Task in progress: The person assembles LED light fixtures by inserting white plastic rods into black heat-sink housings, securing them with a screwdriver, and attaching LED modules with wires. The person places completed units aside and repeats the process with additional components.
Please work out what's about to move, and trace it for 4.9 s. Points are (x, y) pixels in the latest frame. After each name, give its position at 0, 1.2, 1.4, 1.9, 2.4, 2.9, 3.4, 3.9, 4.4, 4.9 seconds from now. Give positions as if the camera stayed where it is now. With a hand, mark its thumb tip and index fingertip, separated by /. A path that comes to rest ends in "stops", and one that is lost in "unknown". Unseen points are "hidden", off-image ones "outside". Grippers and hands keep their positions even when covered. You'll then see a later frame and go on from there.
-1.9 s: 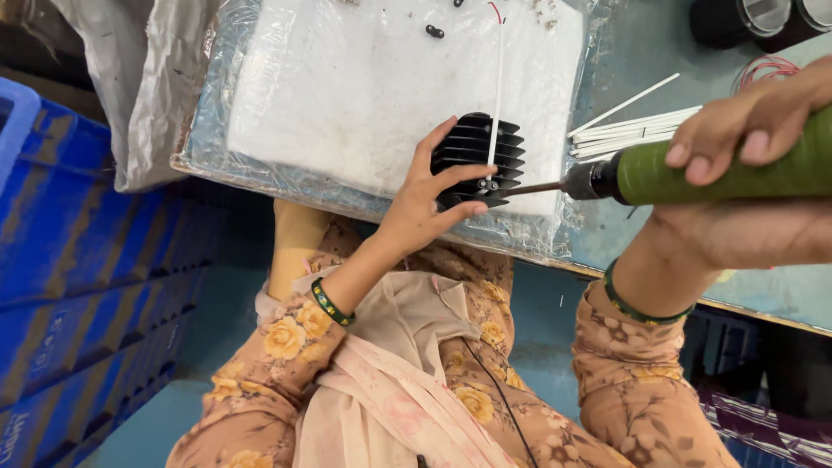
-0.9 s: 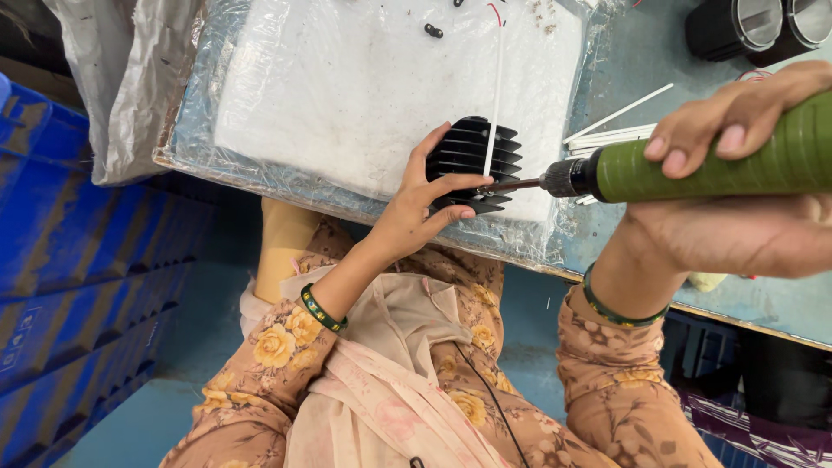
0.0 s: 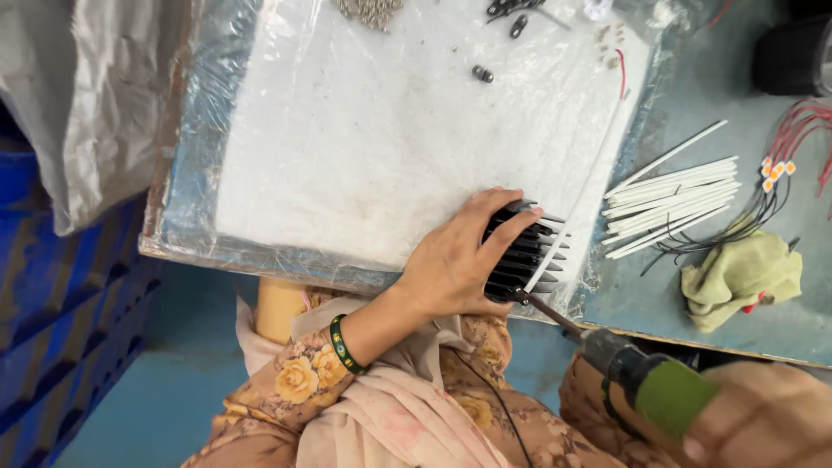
green electric screwdriver: (673, 394) (754, 368) (752, 373) (767, 368) (762, 316) (758, 325) (734, 303) (781, 347) (789, 355) (767, 322)
black finned heat-sink housing with white-sleeved wire: (520, 251) (500, 225) stops
left hand: (507, 298)/(536, 209) (486, 268)/(484, 248) (489, 263)/(491, 246) (490, 267)/(505, 240) (496, 262)/(514, 243) (497, 265)/(514, 245) (499, 267)/(516, 248) (499, 260)/(506, 247) (505, 248)/(505, 242) (490, 263)/(500, 243)
right hand: (785, 453)/(774, 447) outside/(810, 338) outside/(807, 342) outside outside outside outside outside outside outside

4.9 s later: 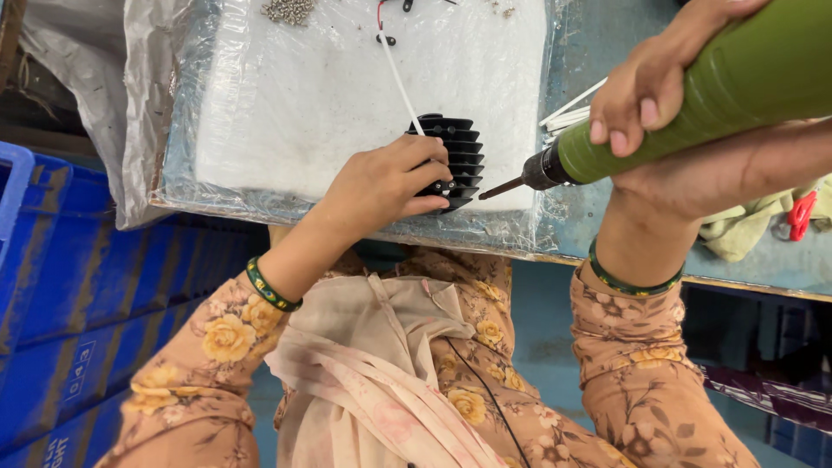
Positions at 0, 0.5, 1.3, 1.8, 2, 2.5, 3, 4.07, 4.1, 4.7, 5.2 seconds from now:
green electric screwdriver: (633, 127) (624, 118) (595, 109) (593, 109) (594, 112) (587, 108) (576, 121) (637, 129) (637, 129) (632, 115) (624, 112)
left hand: (440, 202)/(440, 177) (448, 200)/(443, 176) (458, 200)/(451, 175) (459, 201)/(452, 176) (459, 202)/(452, 178) (459, 205)/(454, 179) (458, 200)/(455, 179) (441, 191)/(439, 177) (440, 191)/(438, 178) (441, 185)/(442, 175) (436, 192)/(437, 187)
right hand: outside/(716, 14) outside/(700, 31) outside/(666, 18) outside outside outside (821, 120)/outside outside/(691, 81) outside/(689, 81) outside/(666, 58) outside/(668, 80)

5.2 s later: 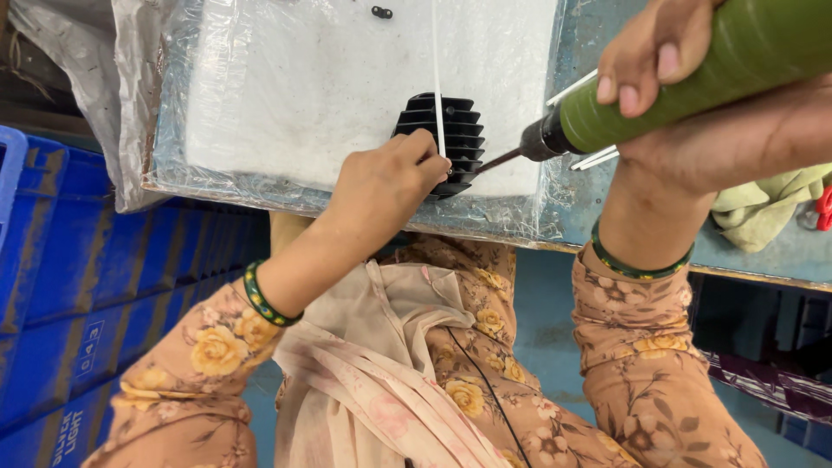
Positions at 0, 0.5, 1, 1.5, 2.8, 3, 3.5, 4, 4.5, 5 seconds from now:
green electric screwdriver: (634, 88) (612, 87) (596, 101) (583, 119) (641, 179) (670, 248) (649, 187) (624, 127) (623, 195) (619, 222)
black finned heat-sink housing with white-sleeved wire: (439, 144) (442, 143) (444, 143) (446, 143) (448, 153) (459, 161) (450, 151) (446, 145) (447, 157) (451, 161)
left hand: (435, 176)/(436, 171) (450, 176)/(447, 167) (453, 178)/(452, 170) (454, 180)/(450, 169) (465, 196)/(460, 177) (466, 215)/(465, 197) (464, 200)/(461, 181) (457, 188)/(450, 169) (460, 202)/(449, 187) (460, 206)/(454, 193)
right hand: outside/(686, 52) outside/(678, 31) outside/(658, 33) outside (716, 215)/(745, 210) (777, 276)/(800, 287) (766, 210)/(752, 205) outside/(718, 113) (691, 219)/(723, 221) (723, 280)/(734, 274)

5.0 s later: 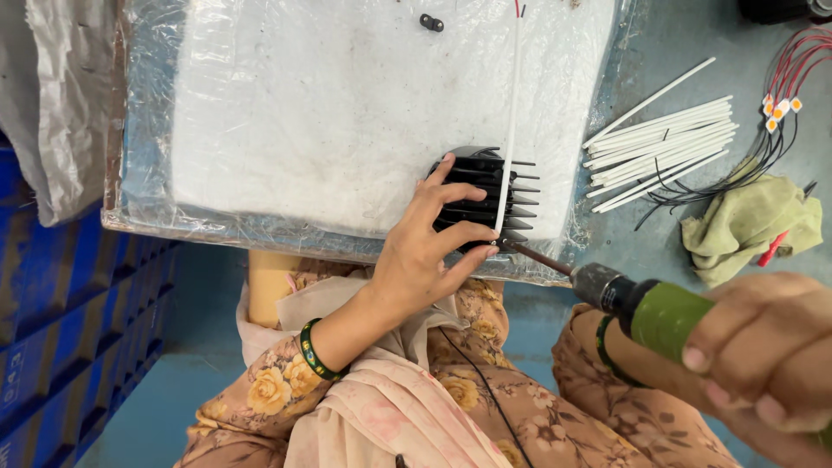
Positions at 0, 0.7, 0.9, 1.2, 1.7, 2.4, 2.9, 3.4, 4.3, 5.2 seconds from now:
green electric screwdriver: (676, 322) (675, 339) (678, 340) (677, 345) (679, 339) (681, 329) (679, 322) (688, 331) (699, 265) (699, 234)
left hand: (489, 250)/(486, 239) (490, 254)/(486, 245) (490, 256)/(485, 248) (489, 254)/(485, 246) (490, 254)/(484, 247) (490, 250)/(488, 240) (487, 249)/(497, 236) (491, 253)/(497, 242) (483, 249)/(478, 216) (485, 237)/(481, 214)
right hand: (786, 418)/(787, 404) (761, 423)/(781, 430) (753, 419)/(775, 424) (735, 425)/(766, 429) (735, 414)/(779, 432) (752, 407)/(781, 416) (763, 402)/(782, 407) (803, 406)/(793, 393) (790, 281)/(788, 290) outside/(829, 260)

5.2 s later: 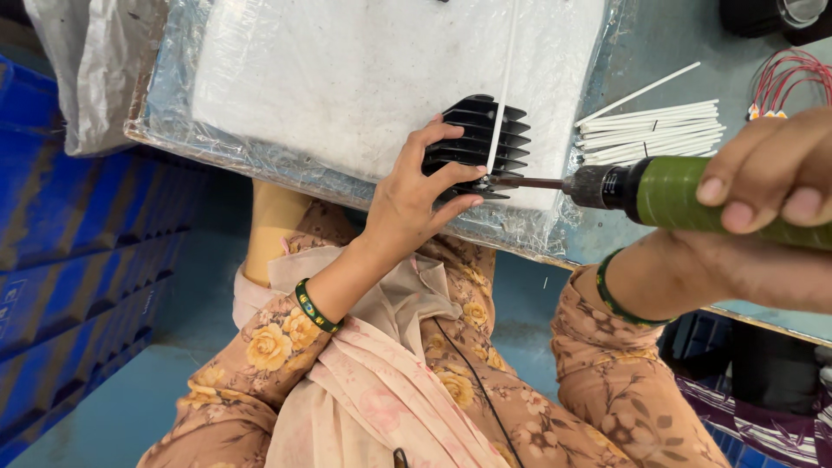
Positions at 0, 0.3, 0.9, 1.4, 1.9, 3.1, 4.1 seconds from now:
green electric screwdriver: (682, 194) (673, 186) (650, 171) (676, 254) (690, 333) (671, 188) (659, 190)
black finned heat-sink housing with white-sleeved wire: (477, 148) (478, 148) (478, 149) (491, 163) (496, 171) (476, 151) (481, 151)
left hand: (479, 202)/(476, 175) (481, 202)/(477, 175) (483, 207)/(469, 169) (488, 223)/(496, 110) (494, 237)/(501, 121) (468, 209)/(478, 106) (472, 215)/(484, 108)
right hand: outside/(807, 209) outside/(789, 206) (754, 186)/(723, 181) (779, 307)/(778, 303) (755, 350)/(781, 348) (755, 217)/(769, 199) outside/(755, 206)

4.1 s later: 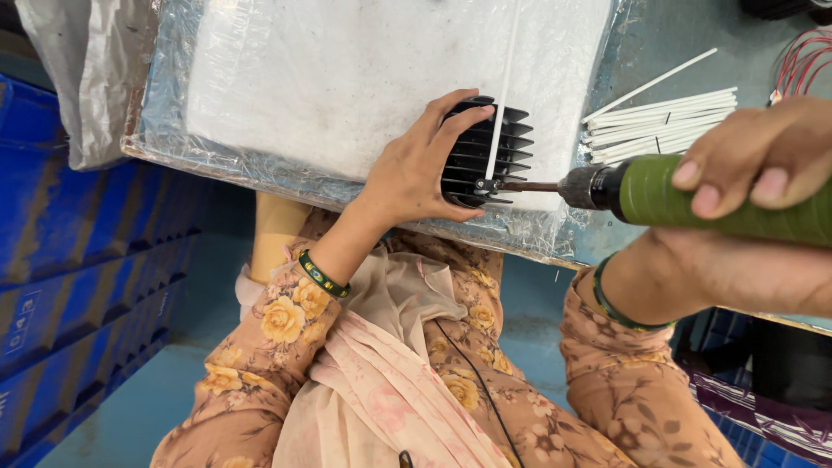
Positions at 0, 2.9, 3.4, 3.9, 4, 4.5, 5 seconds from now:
black finned heat-sink housing with white-sleeved wire: (484, 152) (478, 143) (493, 168) (494, 150) (488, 153) (486, 173) (484, 175)
left hand: (477, 216)/(485, 108) (478, 200)/(468, 87) (429, 135)/(522, 152) (442, 145)/(473, 199) (431, 175)/(413, 192) (456, 230)/(456, 165) (427, 205)/(449, 170)
right hand: outside/(775, 208) outside (629, 200)/(607, 133) (527, 174)/(542, 133) (520, 180)/(536, 136) (508, 204)/(524, 159) (506, 204)/(521, 162)

